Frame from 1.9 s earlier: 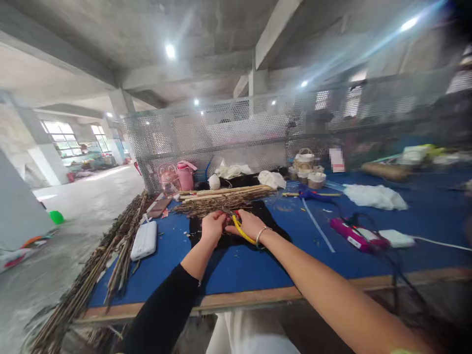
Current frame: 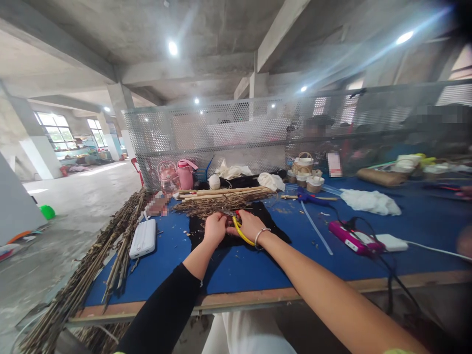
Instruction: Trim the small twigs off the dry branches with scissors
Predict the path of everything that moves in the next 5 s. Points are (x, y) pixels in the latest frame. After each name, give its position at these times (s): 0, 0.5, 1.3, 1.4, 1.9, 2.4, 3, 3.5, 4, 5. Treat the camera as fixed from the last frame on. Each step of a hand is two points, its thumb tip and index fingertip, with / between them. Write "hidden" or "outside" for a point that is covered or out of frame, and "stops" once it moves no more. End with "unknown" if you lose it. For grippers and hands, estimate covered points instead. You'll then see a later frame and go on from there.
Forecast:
yellow-handled scissors: (236, 222) (236, 221) (236, 222) (236, 222) (236, 222) (235, 221) (236, 222) (237, 218) (243, 215) (246, 212)
thin dry branch: (227, 216) (228, 215) (227, 215) (227, 215) (227, 216) (227, 216) (227, 213) (225, 206) (230, 199) (234, 194)
left hand: (226, 217)/(232, 219) (228, 217)/(232, 218) (226, 215)/(231, 217) (225, 215)/(231, 217) (225, 216)/(230, 219) (225, 217)/(230, 220) (226, 214)/(229, 218) (223, 210)/(226, 214) (222, 213)/(225, 216) (222, 214)/(224, 212)
right hand: (229, 230)/(238, 219) (228, 229)/(238, 219) (228, 226)/(239, 224) (228, 227)/(239, 222) (228, 228)/(238, 220) (228, 227)/(238, 221) (228, 226)/(240, 224) (229, 219)/(238, 221) (231, 215)/(240, 218) (236, 213)/(246, 218)

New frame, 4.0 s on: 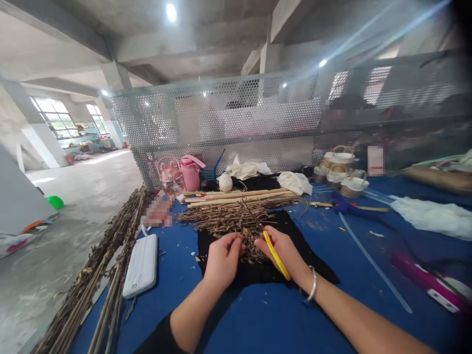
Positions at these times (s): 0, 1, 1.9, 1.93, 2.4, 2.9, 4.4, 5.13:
yellow-handled scissors: (268, 243) (274, 239) (253, 241) (254, 240) (253, 245) stops
thin dry branch: (249, 218) (256, 211) (244, 230) (244, 230) (245, 237) stops
right hand: (253, 242)/(264, 245) (260, 240)/(272, 245) (243, 252)/(254, 237) (243, 252)/(254, 237) (243, 253)/(254, 240) (244, 252)/(256, 234) (243, 253)/(258, 240) (243, 254)/(254, 237)

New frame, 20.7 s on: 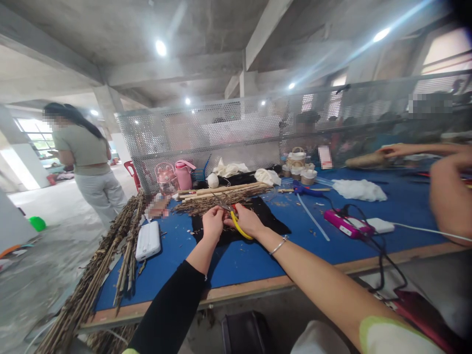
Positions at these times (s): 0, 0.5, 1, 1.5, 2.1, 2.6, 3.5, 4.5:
yellow-handled scissors: (234, 216) (233, 217) (234, 216) (235, 216) (233, 217) (235, 217) (233, 217) (257, 188)
left hand: (224, 208)/(227, 210) (221, 209)/(224, 213) (219, 207)/(222, 213) (221, 207)/(223, 208) (221, 210)/(225, 209) (220, 207)/(224, 210) (219, 211)/(224, 212) (222, 218)/(223, 215)
right hand: (226, 223)/(235, 214) (225, 222)/(236, 214) (225, 221)/(236, 214) (226, 219)/(234, 215) (225, 223)/(233, 214) (225, 220)/(235, 216) (225, 224)/(231, 213) (248, 186)/(252, 195)

